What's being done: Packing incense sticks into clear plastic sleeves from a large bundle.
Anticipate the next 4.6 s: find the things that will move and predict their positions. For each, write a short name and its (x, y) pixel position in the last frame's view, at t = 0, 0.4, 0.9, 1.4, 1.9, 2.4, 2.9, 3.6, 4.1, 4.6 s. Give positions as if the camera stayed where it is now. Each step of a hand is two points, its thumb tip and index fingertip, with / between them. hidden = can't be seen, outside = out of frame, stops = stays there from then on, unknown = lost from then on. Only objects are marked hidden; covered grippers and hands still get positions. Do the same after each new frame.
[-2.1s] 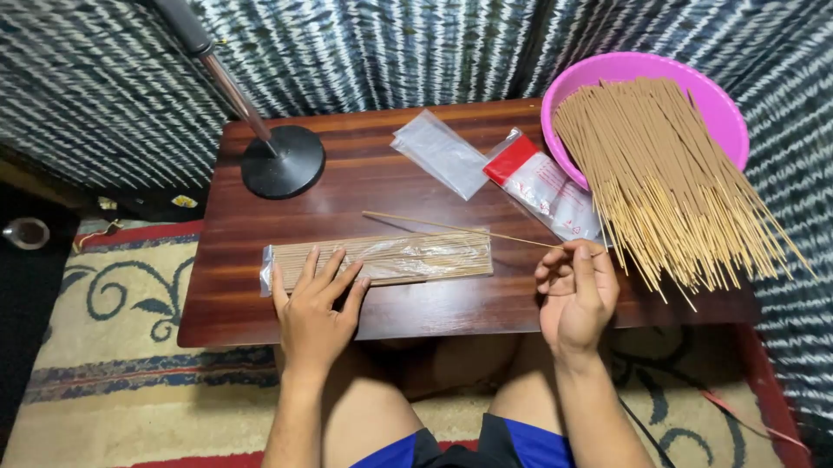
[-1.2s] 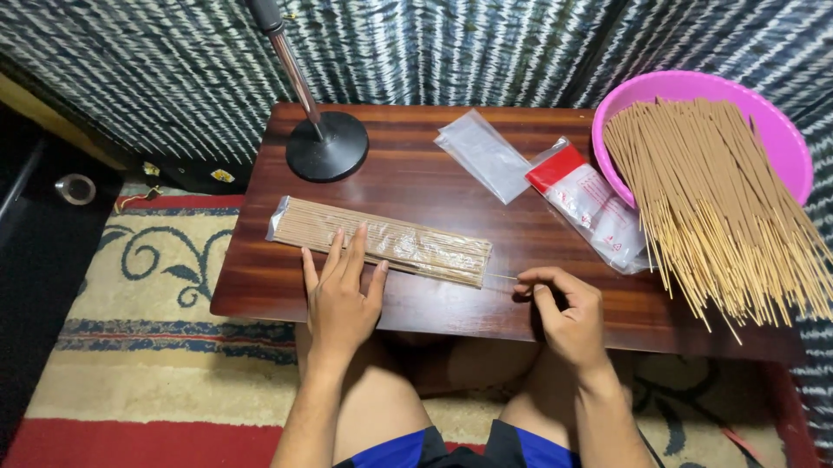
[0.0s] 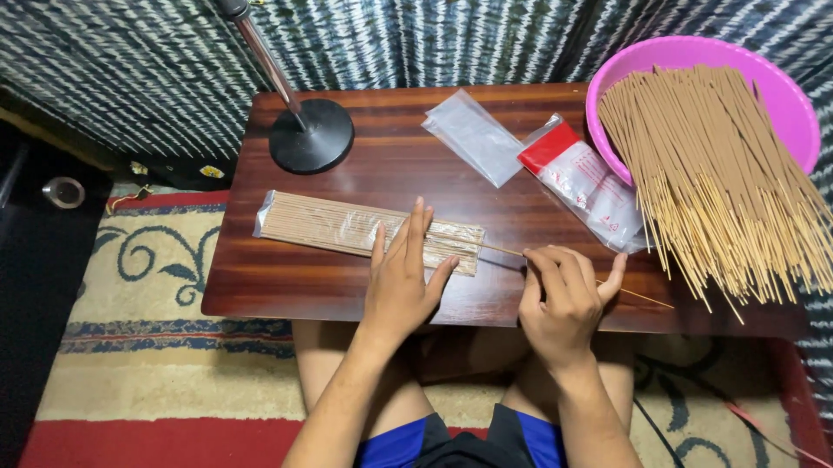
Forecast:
clear plastic sleeve filled with incense sticks: (370, 233) (366, 233) (365, 232) (362, 233) (364, 231) (360, 233) (353, 236) stops
single incense stick: (557, 268) (567, 263) (569, 264) (568, 271) (571, 272) (550, 279) (520, 284) (530, 295) (526, 298) (475, 282)
left hand: (456, 259)/(419, 199) (453, 260)/(449, 246) (448, 255)/(447, 249) (447, 260)/(449, 239) (449, 262)/(452, 253) (451, 267)/(456, 257) (434, 278)/(447, 260) (442, 276)/(449, 261) stops
right hand: (534, 254)/(525, 254) (572, 267)/(563, 260) (578, 272)/(569, 261) (553, 274)/(537, 265) (561, 272)/(536, 269) (539, 277)/(516, 272) (516, 292)/(511, 270) (531, 300)/(531, 293) (531, 306)/(531, 293) (486, 284)/(484, 277)

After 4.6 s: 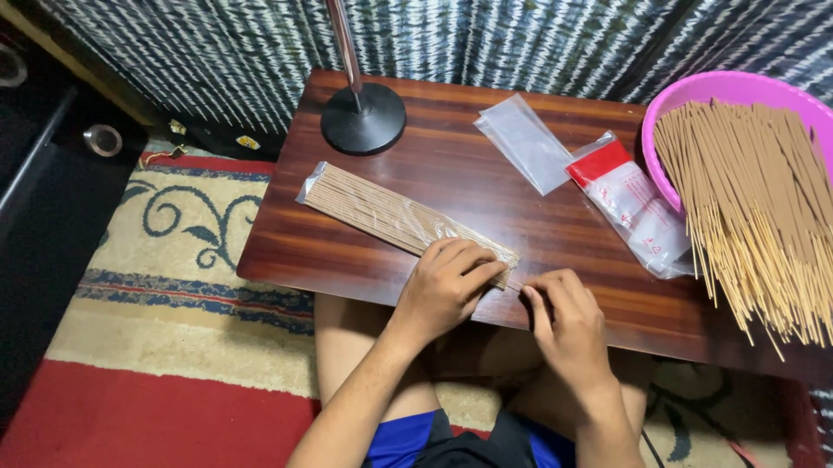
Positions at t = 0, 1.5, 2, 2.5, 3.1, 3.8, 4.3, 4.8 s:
clear plastic sleeve filled with incense sticks: (407, 225) (440, 220) (438, 222) (441, 222) (453, 225) (420, 212) (414, 214) (423, 228)
single incense stick: (518, 289) (450, 234) (449, 233) (446, 228) hidden hidden hidden hidden
left hand: (488, 281)/(501, 264) (501, 280)/(516, 263) (499, 275)/(510, 259) (496, 276)/(515, 260) (503, 276)/(515, 263) (463, 270)/(462, 262) (454, 269)/(455, 263) (475, 274)/(476, 259)
right hand: (529, 293)/(528, 285) (543, 294)/(543, 280) (555, 302)/(548, 286) (540, 284)/(541, 273) (594, 303)/(603, 283) outside outside outside

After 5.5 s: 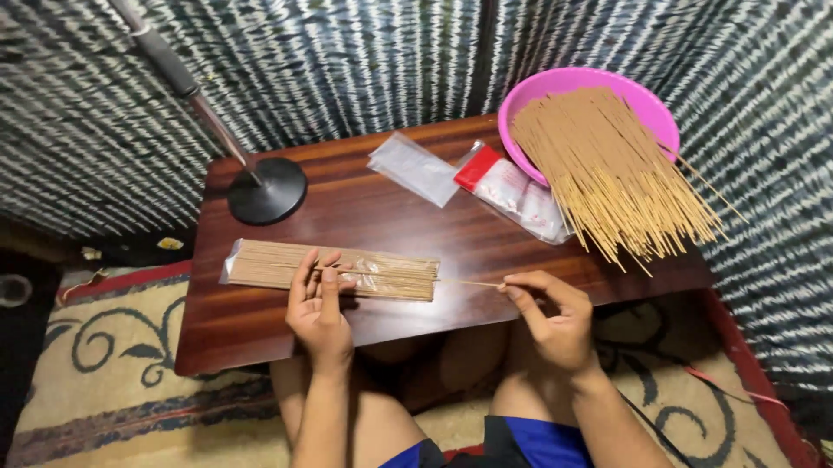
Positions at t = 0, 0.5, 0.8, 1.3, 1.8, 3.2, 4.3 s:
clear plastic sleeve filled with incense sticks: (331, 270) (331, 270) (331, 270) (331, 270) (331, 270) (309, 255) (336, 268)
single incense stick: (410, 276) (421, 261) (428, 260) (434, 265) (445, 265) (494, 258) (482, 272)
left hand: (328, 269)/(312, 250) (322, 262)/(298, 257) (332, 258)/(311, 259) (348, 259)/(328, 262) (379, 257)/(358, 261) (379, 256)/(379, 259) (431, 285)/(431, 272)
right hand: (506, 285)/(502, 281) (528, 267)/(518, 262) (534, 265)/(528, 259) (527, 265)/(524, 258) (516, 263)/(505, 257) (535, 260)/(528, 256) (497, 277)/(483, 271)

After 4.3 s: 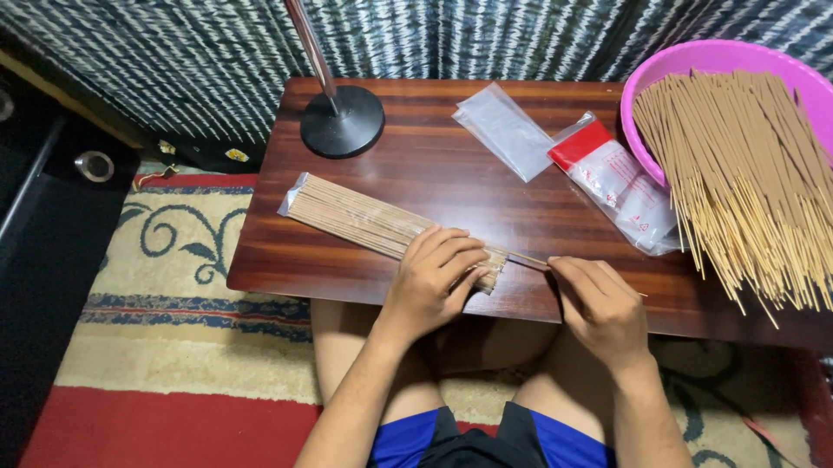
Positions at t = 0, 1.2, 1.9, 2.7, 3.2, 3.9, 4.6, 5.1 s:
clear plastic sleeve filled with incense sticks: (393, 233) (389, 232) (392, 232) (392, 234) (390, 231) (391, 232) (413, 233) (467, 256)
single incense stick: (534, 263) (514, 264) (510, 262) (481, 253) (466, 247) (407, 223) hidden hidden
left hand: (486, 268)/(490, 255) (467, 247)/(464, 241) (469, 248)/(464, 241) (469, 248)/(465, 243) (471, 250)/(467, 244) (474, 251)/(470, 248) (491, 294)/(483, 232) (436, 240)/(466, 224)
right hand: (561, 274)/(547, 264) (553, 281)/(553, 275) (548, 278)/(544, 268) (553, 283)/(538, 280) (542, 274)/(537, 264) (505, 260)/(498, 250) (536, 253)/(526, 254) (629, 282)/(597, 265)

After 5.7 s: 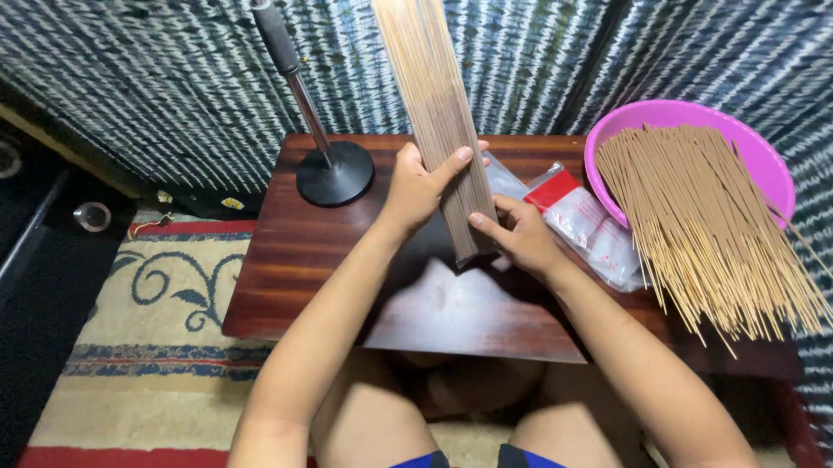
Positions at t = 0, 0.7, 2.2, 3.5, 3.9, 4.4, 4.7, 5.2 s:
clear plastic sleeve filled with incense sticks: (437, 117) (434, 172) (460, 197) (471, 224) (473, 219) (470, 213) (469, 214) (476, 217)
single incense stick: hidden hidden hidden hidden hidden (749, 216) (734, 238) (575, 270)
left hand: (486, 145)/(470, 144) (444, 146)/(439, 155) (476, 198)/(476, 173) (490, 253)/(494, 245) (494, 240)/(495, 235) (494, 235)/(493, 229) (494, 234)/(496, 227) (496, 230)/(497, 155)
right hand: (473, 218)/(467, 206) (452, 228)/(458, 227) (513, 219)/(508, 206) (746, 276)/(747, 286) (764, 297)/(763, 295) (806, 298)/(805, 305) (826, 342)/outside (627, 353)/(653, 353)

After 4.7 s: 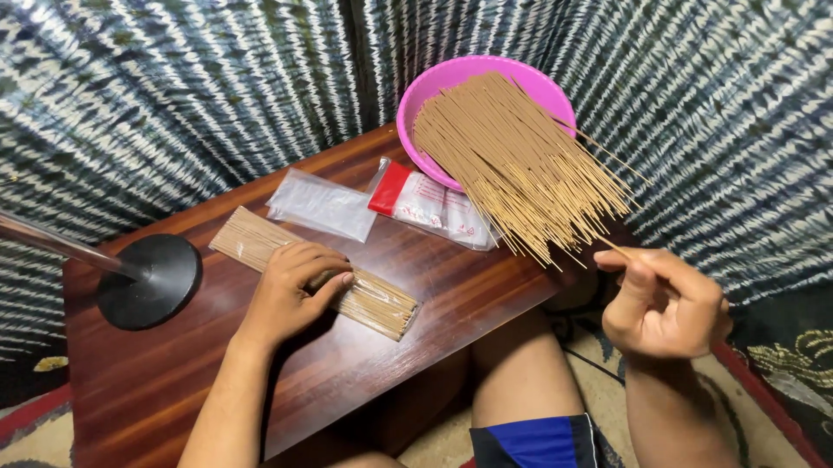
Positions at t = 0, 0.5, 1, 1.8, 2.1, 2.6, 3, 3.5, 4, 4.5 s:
clear plastic sleeve filled with incense sticks: (312, 273) (320, 273) (310, 275) (303, 284) (295, 283) (252, 250) (245, 248) (240, 247) stops
single incense stick: (540, 195) (430, 295) (385, 306) (365, 331) (366, 323) (418, 258) (434, 228) (436, 238) (411, 293) (406, 293)
left hand: (349, 279)/(347, 270) (349, 273)/(305, 201) (321, 258)/(323, 241) (321, 269)/(320, 252) (332, 280)/(282, 213) (286, 259)/(223, 197) (328, 286)/(320, 262) (312, 264)/(310, 264) (311, 263)/(307, 264) (303, 268)/(304, 265)
right hand: (641, 259)/(662, 254) (511, 352)/(529, 341) (488, 369)/(481, 356) (335, 301)/(318, 306) (353, 302)/(327, 313) (355, 264)/(341, 262) (374, 248)/(368, 260) (372, 253)/(365, 263) (343, 277)/(331, 282) (345, 270)/(325, 281)

